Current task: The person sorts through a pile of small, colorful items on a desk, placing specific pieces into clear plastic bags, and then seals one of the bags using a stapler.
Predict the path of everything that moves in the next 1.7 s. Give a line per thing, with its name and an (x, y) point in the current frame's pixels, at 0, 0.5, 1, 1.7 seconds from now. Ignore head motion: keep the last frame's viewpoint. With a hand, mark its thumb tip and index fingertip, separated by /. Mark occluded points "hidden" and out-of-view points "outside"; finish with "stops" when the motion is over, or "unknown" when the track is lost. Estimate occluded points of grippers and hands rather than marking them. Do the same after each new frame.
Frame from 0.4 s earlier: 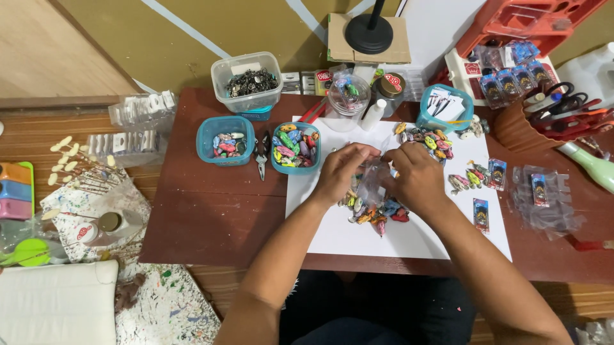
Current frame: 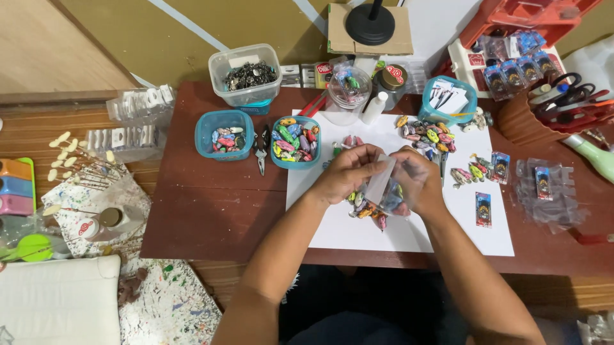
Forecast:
right hand: (388, 168)/(386, 168) (396, 162)/(396, 162) (450, 134)/(450, 134) (455, 151)/(454, 157)

